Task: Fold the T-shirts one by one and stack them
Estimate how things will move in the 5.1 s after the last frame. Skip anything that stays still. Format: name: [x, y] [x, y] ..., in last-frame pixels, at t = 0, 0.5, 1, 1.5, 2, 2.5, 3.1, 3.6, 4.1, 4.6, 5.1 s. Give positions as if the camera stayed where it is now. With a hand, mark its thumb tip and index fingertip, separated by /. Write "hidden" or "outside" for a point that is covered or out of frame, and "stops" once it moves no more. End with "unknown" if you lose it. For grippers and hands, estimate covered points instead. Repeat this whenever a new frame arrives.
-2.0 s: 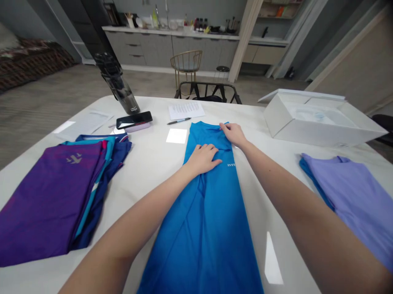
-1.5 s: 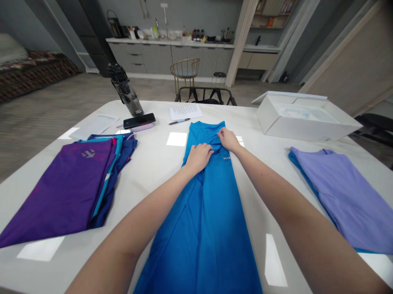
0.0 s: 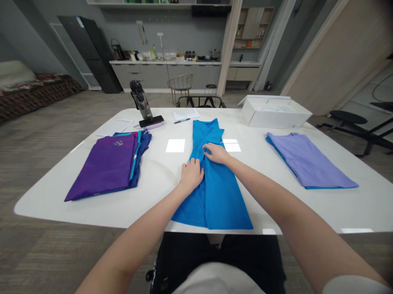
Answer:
bright blue T-shirt: [212, 166] [212, 164] [211, 164] [212, 166] [214, 170] stops
left hand: [202, 168]/[199, 165] [191, 176]/[190, 175] [185, 190]/[186, 185] [187, 197]/[186, 192] [200, 213]/[198, 213] [201, 221]/[208, 213] [202, 221]/[202, 218] [206, 228]/[208, 224] [201, 228]/[208, 226] [190, 221]/[204, 223] [204, 215]/[206, 216]
right hand: [205, 153]/[203, 150] [200, 166]/[196, 164] [202, 168]/[198, 167] [198, 181]/[194, 178] [206, 191]/[202, 188] [209, 206]/[207, 203] [219, 211]/[213, 207] [221, 221]/[214, 215] [229, 225]/[218, 221] [250, 212]/[239, 215] [246, 211]/[242, 212]

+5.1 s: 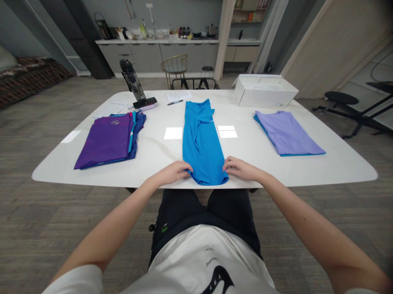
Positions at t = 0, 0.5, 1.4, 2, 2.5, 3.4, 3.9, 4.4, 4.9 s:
bright blue T-shirt: [201, 139] [201, 130] [200, 121] [200, 117] [200, 118] [200, 120] [199, 116] stops
left hand: [191, 173]/[193, 175] [193, 133]/[190, 134] [192, 109]/[190, 109] [190, 101]/[190, 98] unknown
right hand: [225, 170]/[223, 172] [216, 129]/[218, 138] [211, 108]/[215, 111] [210, 97]/[212, 99] [210, 96]/[211, 96] [200, 108]/[201, 105] [200, 113]/[201, 110] [201, 118]/[201, 116] [201, 125]/[202, 120]

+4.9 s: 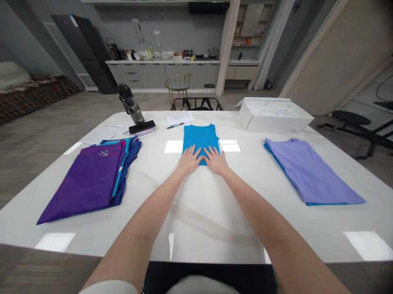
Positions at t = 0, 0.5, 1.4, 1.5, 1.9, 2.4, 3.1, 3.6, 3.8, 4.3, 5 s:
bright blue T-shirt: [201, 143] [201, 143] [201, 143] [201, 143] [201, 145] [202, 149] [202, 152] [205, 176] [207, 186] [206, 184] [206, 183]
left hand: [203, 157]/[200, 148] [200, 170]/[198, 158] [197, 173]/[198, 163] [196, 172]/[198, 163] [185, 167]/[190, 164] [181, 170]/[187, 171] [184, 174]/[186, 174] [181, 205]/[186, 207] [182, 218]/[186, 221] [187, 169]/[186, 163] [193, 154]/[192, 153]
right hand: [204, 156]/[204, 148] [207, 167]/[206, 159] [208, 170]/[208, 164] [209, 170]/[209, 164] [221, 165]/[217, 163] [223, 169]/[221, 171] [225, 174]/[223, 176] [234, 207]/[233, 212] [238, 223]/[238, 228] [225, 167]/[227, 162] [220, 159]/[220, 156]

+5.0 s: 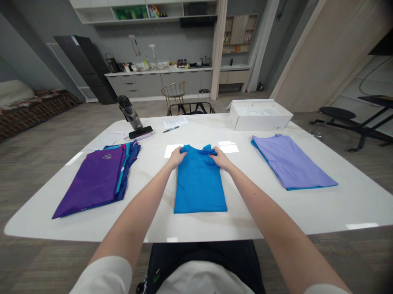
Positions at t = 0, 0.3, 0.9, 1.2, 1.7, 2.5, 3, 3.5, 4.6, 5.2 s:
bright blue T-shirt: [200, 178] [203, 176] [242, 187] [296, 185] [316, 169] [286, 163] [283, 164] [276, 154] stops
left hand: [186, 153]/[186, 152] [192, 148]/[194, 146] [242, 153]/[246, 150] [283, 149]/[288, 145] [293, 137]/[295, 132] [277, 143]/[276, 136] [282, 153]/[272, 144] [304, 172]/[300, 163] [197, 175]/[200, 175] [106, 164]/[105, 164]
right hand: [210, 155]/[210, 153] [222, 158]/[221, 153] [278, 176]/[277, 172] [333, 166]/[333, 162] [339, 140]/[337, 136] [285, 139]/[285, 133] [282, 148]/[283, 143] [302, 167]/[297, 161] [199, 169]/[197, 168] [164, 170]/[163, 170]

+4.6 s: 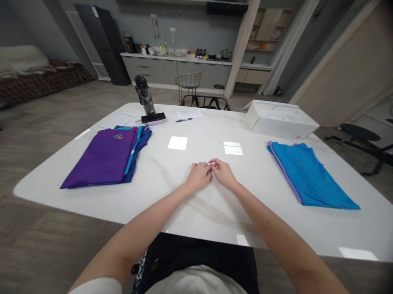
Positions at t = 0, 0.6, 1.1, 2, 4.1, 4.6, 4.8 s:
purple T-shirt with pink-striped sleeve: [103, 156] [103, 158] [137, 149] [219, 161] [208, 176] [210, 179] [210, 179]
left hand: [209, 172]/[211, 171] [117, 144]/[116, 144] [172, 143]/[175, 145] [223, 150]/[217, 148] unknown
right hand: [211, 165]/[208, 164] [174, 160]/[173, 160] [204, 154]/[203, 153] [238, 160]/[239, 158] [222, 162]/[223, 164] [219, 155]/[217, 153] [212, 149]/[209, 145]

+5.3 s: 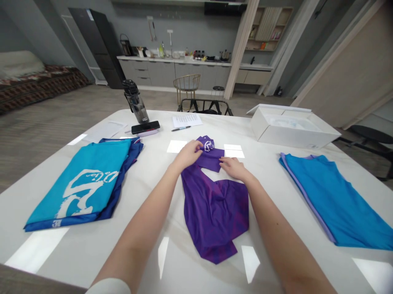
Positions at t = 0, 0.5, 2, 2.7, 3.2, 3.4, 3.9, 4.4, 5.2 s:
purple T-shirt with pink-striped sleeve: [211, 203] [211, 200] [219, 176] [221, 172] [221, 172] [220, 170] [221, 167] [224, 166] [223, 173]
left hand: [199, 152]/[201, 149] [174, 138]/[177, 138] unknown
right hand: [221, 163]/[218, 160] [222, 160]/[220, 162] [253, 146]/[253, 150] [235, 156]/[236, 151] [250, 156]/[250, 153] [236, 150]/[242, 146] [235, 147]/[241, 142] [236, 150]/[238, 152] [230, 192]/[229, 190]

